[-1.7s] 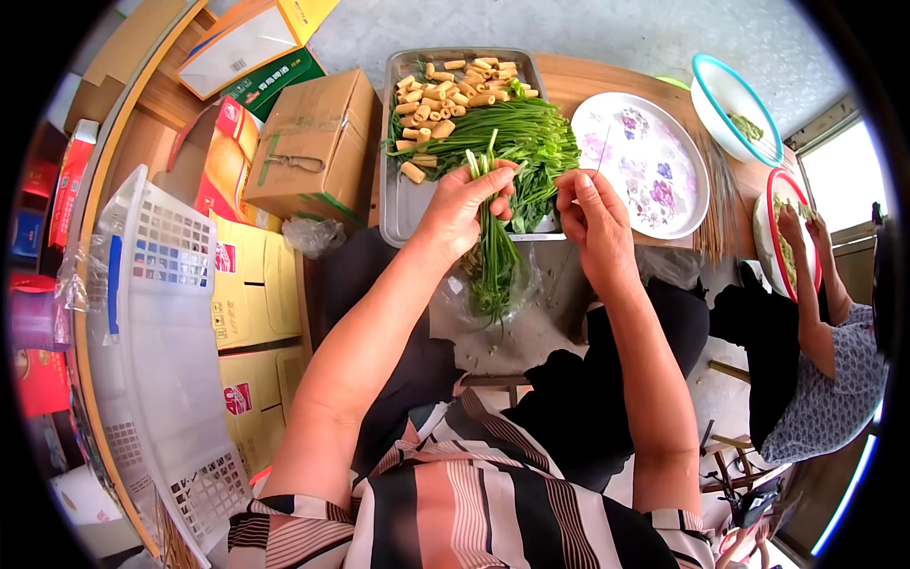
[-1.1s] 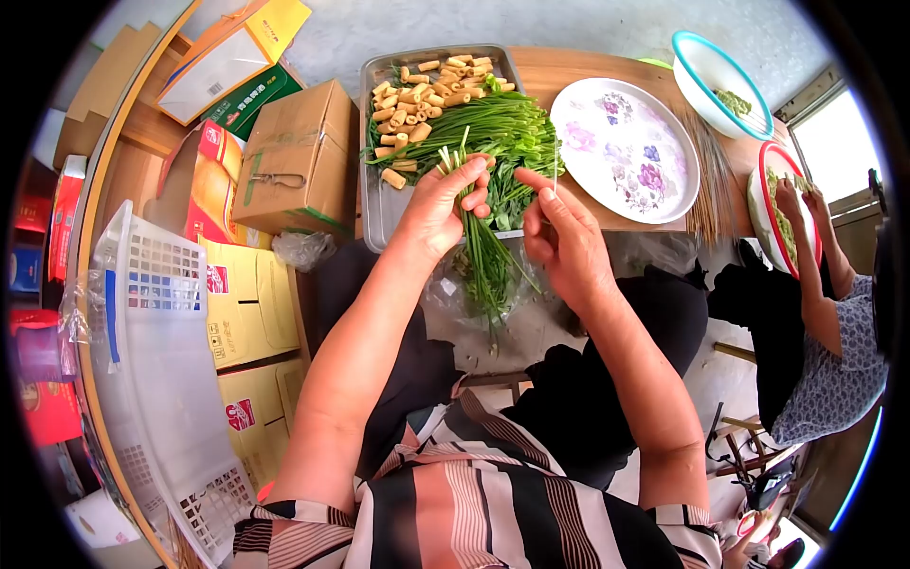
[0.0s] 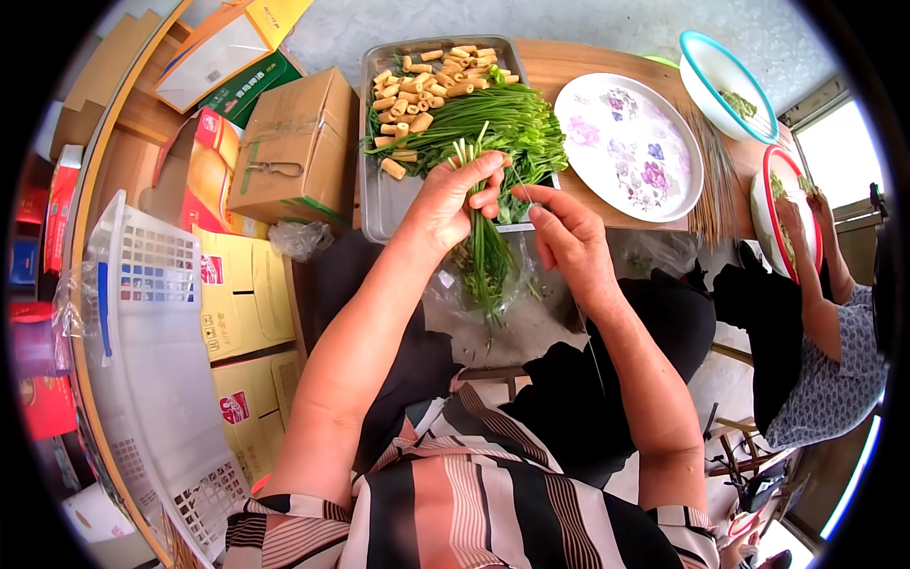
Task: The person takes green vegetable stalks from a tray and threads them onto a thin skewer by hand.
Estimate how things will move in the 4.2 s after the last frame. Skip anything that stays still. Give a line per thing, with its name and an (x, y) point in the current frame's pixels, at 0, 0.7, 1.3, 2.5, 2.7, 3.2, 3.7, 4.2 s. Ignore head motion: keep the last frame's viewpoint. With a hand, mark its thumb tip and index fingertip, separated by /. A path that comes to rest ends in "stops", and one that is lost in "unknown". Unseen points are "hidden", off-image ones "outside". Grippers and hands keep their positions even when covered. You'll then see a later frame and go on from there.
bunch of green chive stalks: (482, 239) (483, 243) (483, 243) (482, 245) (481, 246) (482, 248) (470, 224) (470, 242)
thin metal skewer: (564, 284) (567, 288) hidden (569, 290) (568, 291) (570, 286) (579, 263) (561, 271)
left hand: (495, 155)/(503, 163) (495, 159)/(504, 166) (496, 159)/(505, 168) (499, 164)/(499, 169) (500, 165)/(502, 169) (507, 172)/(509, 178) (472, 143)/(488, 143) (472, 152)/(484, 158)

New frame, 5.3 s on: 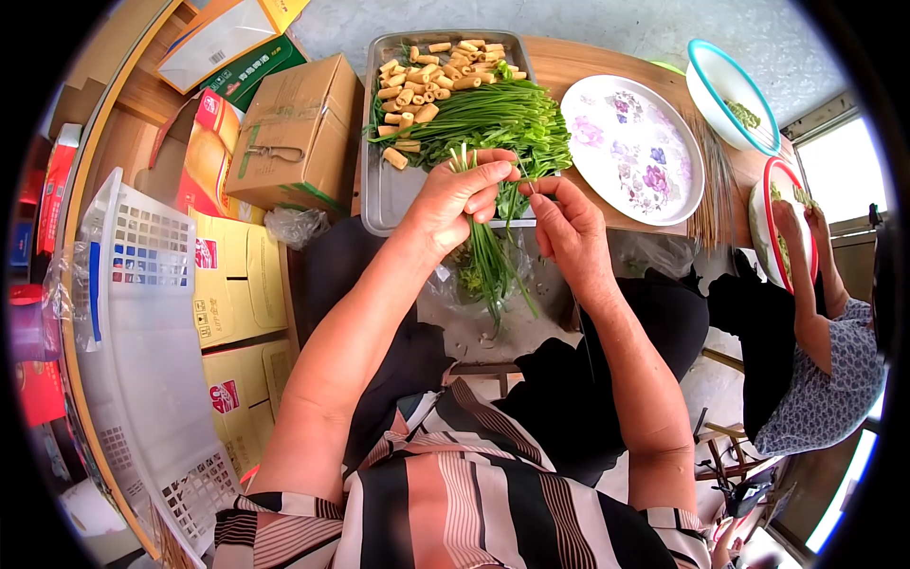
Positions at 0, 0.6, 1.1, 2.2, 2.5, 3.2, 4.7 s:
bunch of green chive stalks: (482, 239) (477, 239) (480, 237) (480, 239) (479, 238) hidden (461, 223)
thin metal skewer: (566, 267) (562, 265) (563, 264) (563, 266) (563, 266) (559, 267) (582, 248)

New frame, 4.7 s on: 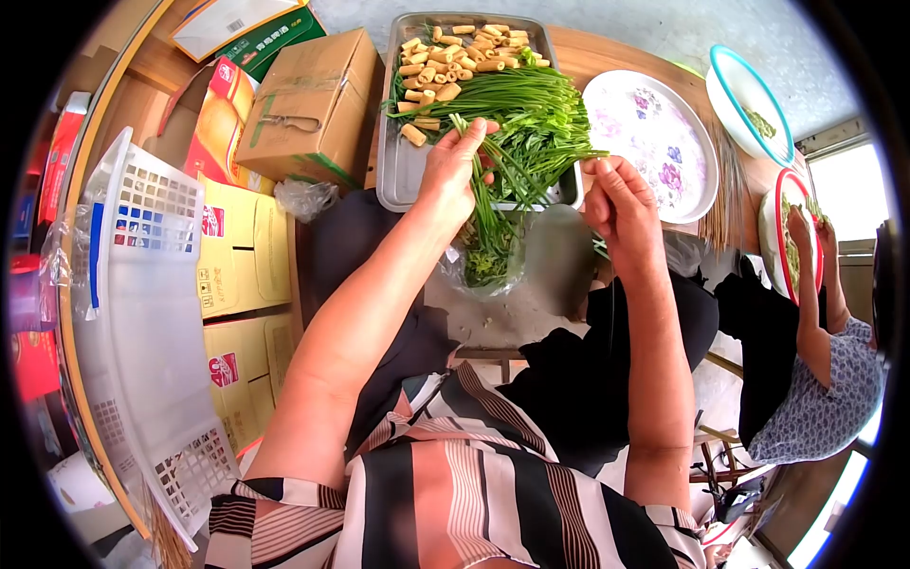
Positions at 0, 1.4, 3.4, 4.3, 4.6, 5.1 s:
bunch of green chive stalks: (482, 202) (485, 201) (484, 199) (478, 200) (484, 204) (506, 188)
thin metal skewer: (604, 235) (589, 259) hidden (588, 253) (583, 252) (585, 237)
left hand: (480, 119)/(490, 130) (514, 135)/(520, 136) (515, 139)/(519, 135) (517, 149)/(520, 145) (534, 173)/(537, 168) (529, 161)/(519, 159)
right hand: (604, 164)/(589, 173) (559, 188)/(545, 192) unknown

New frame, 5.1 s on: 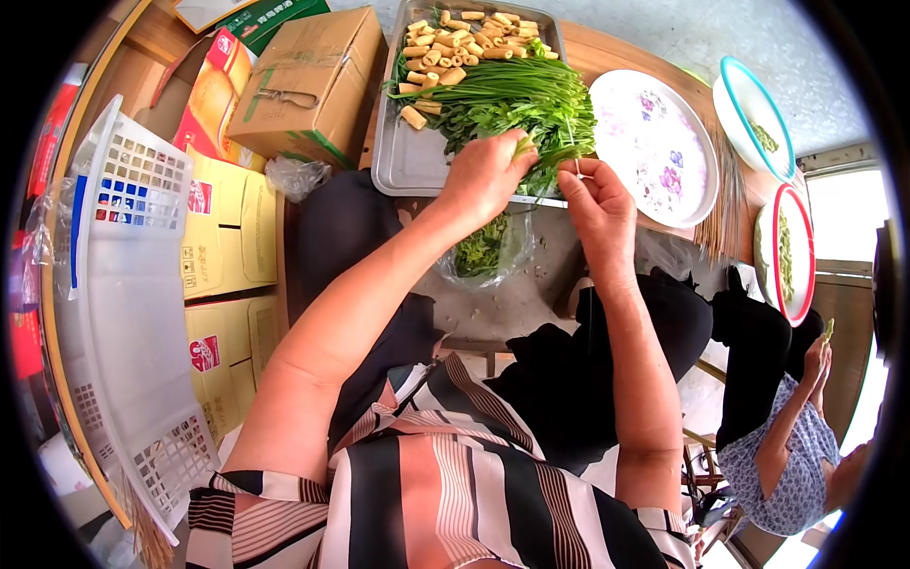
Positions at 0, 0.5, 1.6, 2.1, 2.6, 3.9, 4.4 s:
bunch of green chive stalks: (509, 178) (514, 209) (491, 200) (488, 195) hidden (482, 198) (481, 205)
thin metal skewer: (587, 235) (594, 243) (586, 249) stops
left hand: (535, 153)/(524, 150) (562, 170)/(566, 175) (529, 133)/(530, 132) (525, 129)/(528, 131) unknown
right hand: (563, 175)/(565, 171) (582, 165)/(580, 173) (565, 191)/(557, 188) stops

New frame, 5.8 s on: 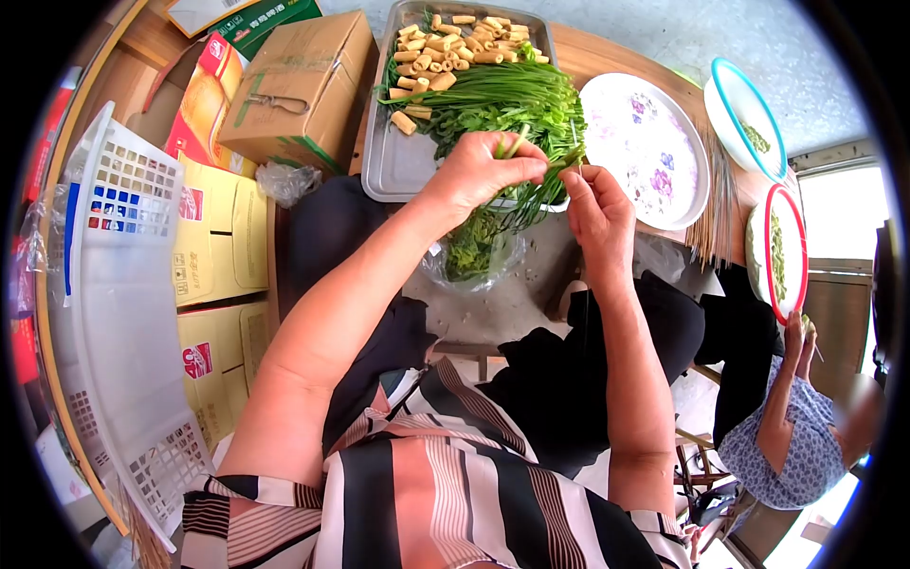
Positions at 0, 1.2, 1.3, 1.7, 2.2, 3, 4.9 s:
bunch of green chive stalks: (491, 206) (475, 203) (475, 204) (472, 202) (467, 199) (518, 212) (484, 199)
thin metal skewer: (586, 228) (577, 254) (576, 255) (577, 254) (576, 254) (591, 247) hidden
left hand: (543, 168)/(543, 164) (516, 134)/(521, 137) (515, 133)/(520, 137) (513, 136)/(519, 139) (519, 148)/(523, 149) (550, 182)/(542, 184) (521, 133)/(528, 136)
right hand: (570, 176)/(565, 183) (554, 196)/(547, 196) (553, 197)/(547, 196) (553, 196)/(544, 196) (554, 199)/(545, 199) (568, 176)/(567, 178) unknown

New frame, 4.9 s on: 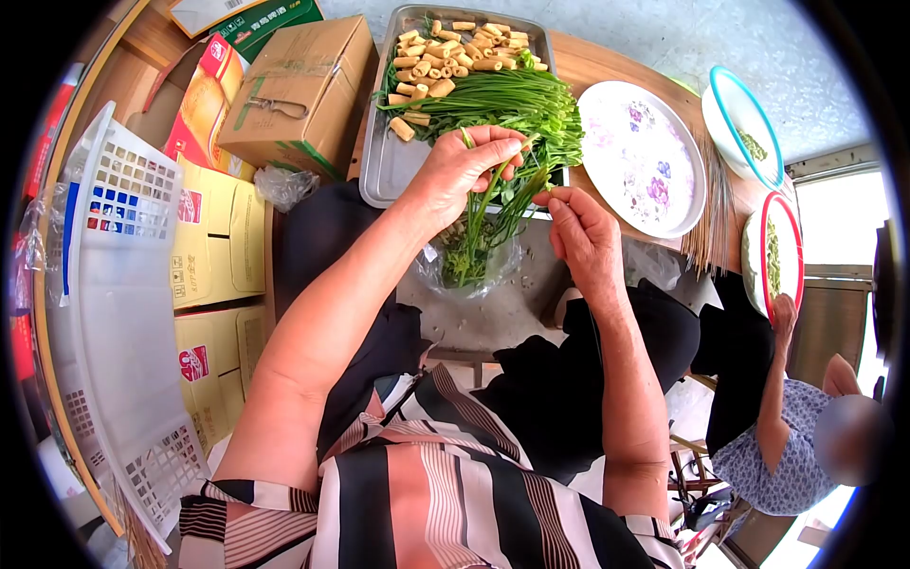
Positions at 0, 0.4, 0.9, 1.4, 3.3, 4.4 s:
bunch of green chive stalks: (481, 208) (472, 209) (464, 208) (510, 217) (503, 207) hidden
left hand: (518, 142)/(525, 145) (519, 145)/(524, 151) (519, 153)/(524, 158) (521, 178)/(509, 168) (508, 140)/(517, 147) (508, 141)/(515, 148)

